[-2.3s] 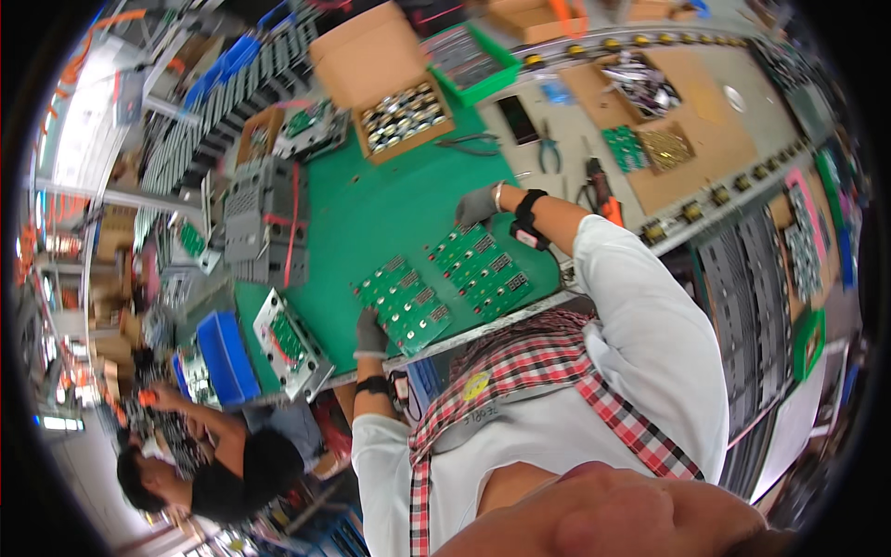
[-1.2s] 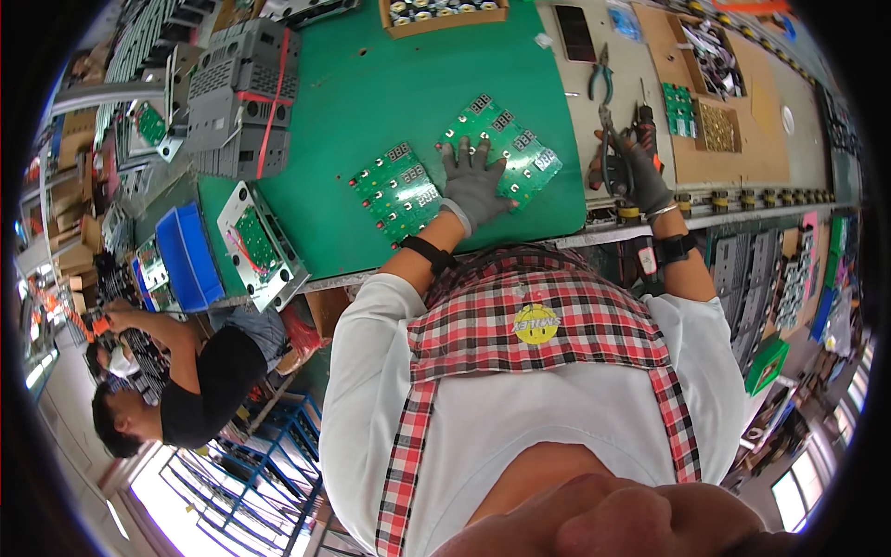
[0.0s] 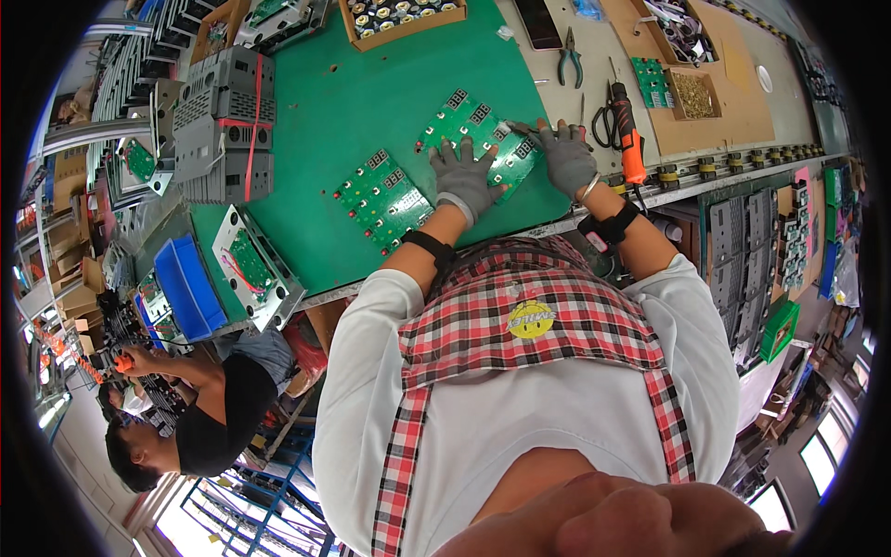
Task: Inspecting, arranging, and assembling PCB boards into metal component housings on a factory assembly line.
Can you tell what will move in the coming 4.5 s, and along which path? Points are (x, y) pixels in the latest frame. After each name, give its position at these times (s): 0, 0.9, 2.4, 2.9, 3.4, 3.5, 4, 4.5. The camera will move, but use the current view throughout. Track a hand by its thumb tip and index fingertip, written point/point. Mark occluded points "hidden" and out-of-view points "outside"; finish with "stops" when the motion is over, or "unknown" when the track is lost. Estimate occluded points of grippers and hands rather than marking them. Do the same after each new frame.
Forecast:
dark-handled pliers: (532, 134) (532, 125) (508, 112) (478, 164) (487, 100) (486, 100) (489, 100) (472, 124)
right hand: (556, 154)/(544, 122) (559, 141)/(543, 111) (538, 129)/(517, 101) (518, 169)/(493, 140) (514, 123)/(499, 90) (510, 127)/(490, 99) (514, 122)/(501, 91) (502, 143)/(486, 115)

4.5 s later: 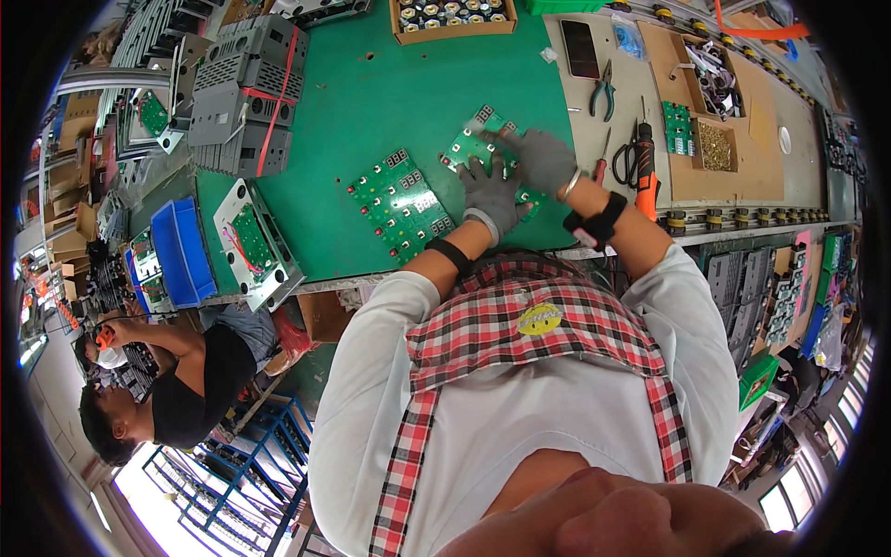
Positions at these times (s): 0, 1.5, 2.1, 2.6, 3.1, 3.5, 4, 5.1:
dark-handled pliers: (501, 141) (487, 203) (454, 236) (464, 196) (448, 167) (447, 171) (412, 181) (409, 163)
left hand: (528, 201)/(519, 162) (437, 230)/(417, 183) unknown
right hand: (526, 164)/(515, 133) (514, 225)/(505, 189) (490, 245)/(459, 221) (494, 214)/(480, 186) (479, 189)/(471, 156) (479, 193)/(471, 163) (451, 202)/(431, 174) (447, 187)/(440, 160)

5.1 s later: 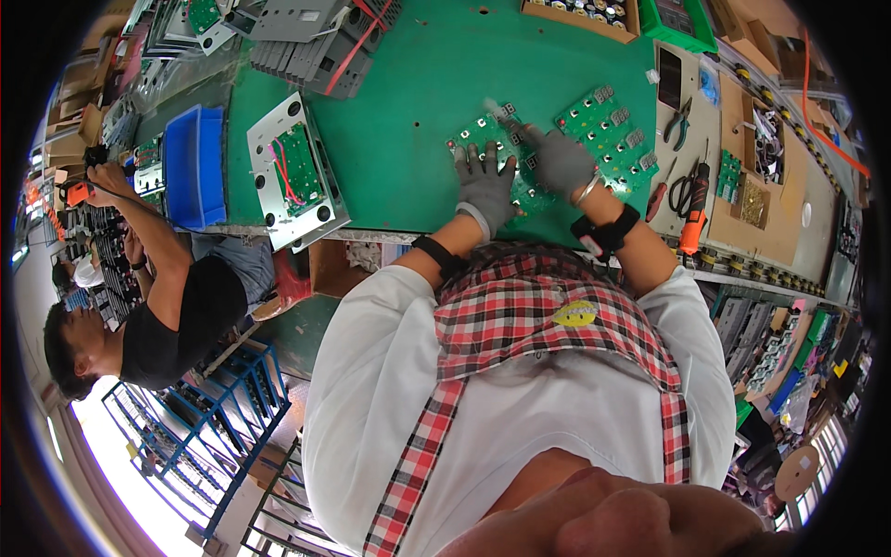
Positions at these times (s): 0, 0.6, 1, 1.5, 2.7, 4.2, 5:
green PCB panel with digit displays: (504, 156) (504, 156) (504, 156) (601, 92) (832, 362) (773, 370) (827, 339)
dark-handled pliers: (521, 131) (670, 99) (676, 70) (682, 27) (820, 163) hidden hidden
left hand: (520, 207)/(511, 157) (508, 194)/(473, 164) (533, 139)/(502, 139) (519, 113)/(516, 115) (782, 267)/(777, 261) (794, 275)/(790, 273) (788, 306)/(780, 306)
right hand: (536, 166)/(533, 137) (674, 119)/(669, 91) (646, 35)/(631, 15) (686, 28)/(679, 9) (778, 312)/(780, 301) (747, 399)/(747, 390) (778, 318)/(781, 325)

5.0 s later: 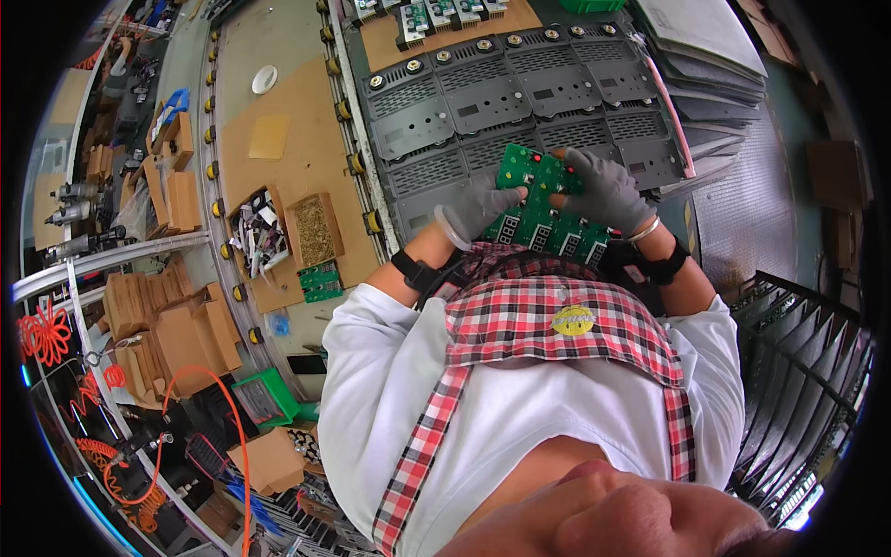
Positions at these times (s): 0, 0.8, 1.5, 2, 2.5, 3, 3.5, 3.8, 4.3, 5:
green PCB panel with digit displays: (547, 206) (545, 215) (575, 215) (583, 212) (573, 218) (583, 221) (576, 221) (570, 196) (456, 143) (475, 135)
cardboard tray of heatsink modules: hidden hidden hidden hidden (847, 205) (847, 205) (847, 205) (847, 205) (847, 205) (768, 98)
left hand: (525, 191)/(532, 182) (520, 197)/(513, 196) (420, 132)/(415, 111) (423, 137)/(413, 110) (553, 191)/(557, 179) (578, 205)/(585, 197) (572, 197)/(582, 190) (550, 170)/(562, 170) (434, 124)/(441, 122) (598, 123)/(593, 125)
right hand: (556, 204)/(560, 159) (540, 200)/(560, 173) (574, 193)/(603, 179) (584, 193)/(613, 180) (573, 197)/(597, 173) (579, 202)/(595, 171) (577, 201)/(589, 169) (593, 188)/(604, 148) (600, 209)/(607, 182) (749, 47)/(763, 50)

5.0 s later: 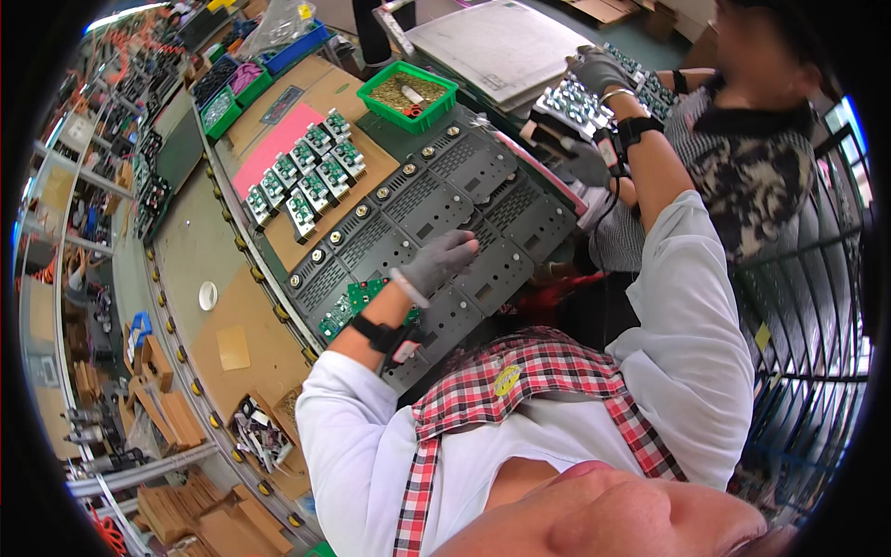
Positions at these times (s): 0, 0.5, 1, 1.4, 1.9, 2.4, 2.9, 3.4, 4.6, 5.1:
cardboard tray of heatsink modules: (601, 100) (535, 131) (524, 140) (509, 141) (507, 145) (526, 152) (511, 134) (493, 139) (518, 142) (518, 142)
aluminium heatsink module with PCB: hidden (596, 204) (580, 222) (580, 211) (567, 275) (567, 275) hidden hidden (535, 401) (440, 222)
left hand: (471, 243)/(473, 241) (540, 240)/(541, 231) (513, 242)/(494, 222) (469, 232)/(470, 213) (416, 240)/(426, 205) (376, 183)/(398, 138) (330, 184)/(345, 160) (308, 139)/(314, 146) (522, 403)/(485, 398) (409, 223)/(427, 204)
right hand: (567, 60)/(581, 49) (588, 47)/(592, 42) (610, 76)/(604, 78) (588, 67)/(571, 69) (590, 63)/(574, 63) (594, 85)/(574, 82) (603, 111)/(591, 109) (595, 140)/(585, 135) (672, 221)/(657, 210) (690, 251)/(679, 243)

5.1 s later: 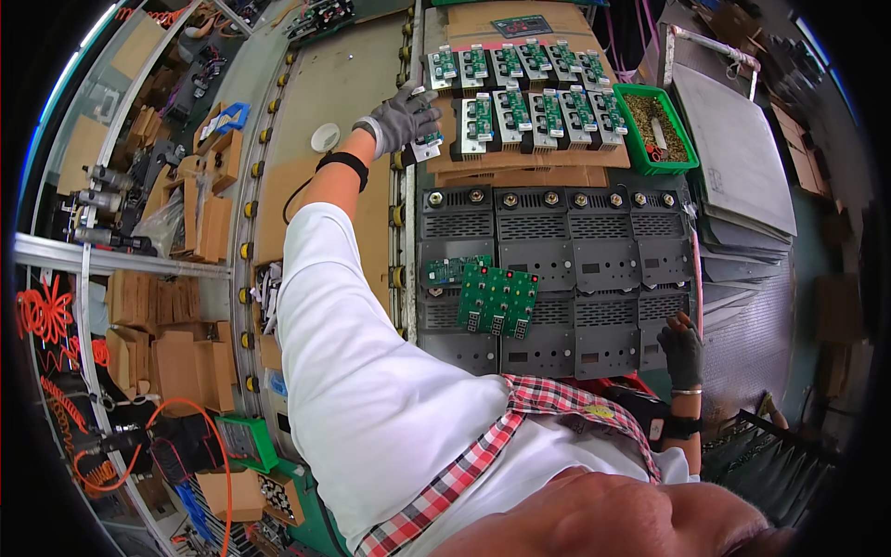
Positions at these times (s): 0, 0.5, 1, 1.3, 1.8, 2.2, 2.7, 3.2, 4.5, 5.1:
green PCB panel with digit displays: (497, 301) (497, 301) (497, 301) (500, 297) (520, 310) (572, 381) (551, 360) (577, 342) (587, 334) (588, 337)
aluminium heatsink module with PCB: (422, 131) (447, 135) (444, 123) stops
left hand: (409, 129)/(431, 126) (424, 121)/(458, 114) (416, 212)/(413, 214) (460, 304)/(450, 299) (486, 309)/(484, 292) (553, 366)/(552, 340) (539, 349)/(523, 323) (556, 330)/(553, 324) (528, 287)/(533, 293) (532, 302)/(542, 304)
right hand: (685, 325)/(679, 313) (674, 329)/(668, 317) (569, 311)/(562, 299) (533, 303)/(532, 295) (559, 308)/(553, 291) (614, 357)/(626, 321) (561, 354)/(542, 315) (573, 335)/(577, 298) (587, 321)/(605, 291) (590, 322)/(608, 295)

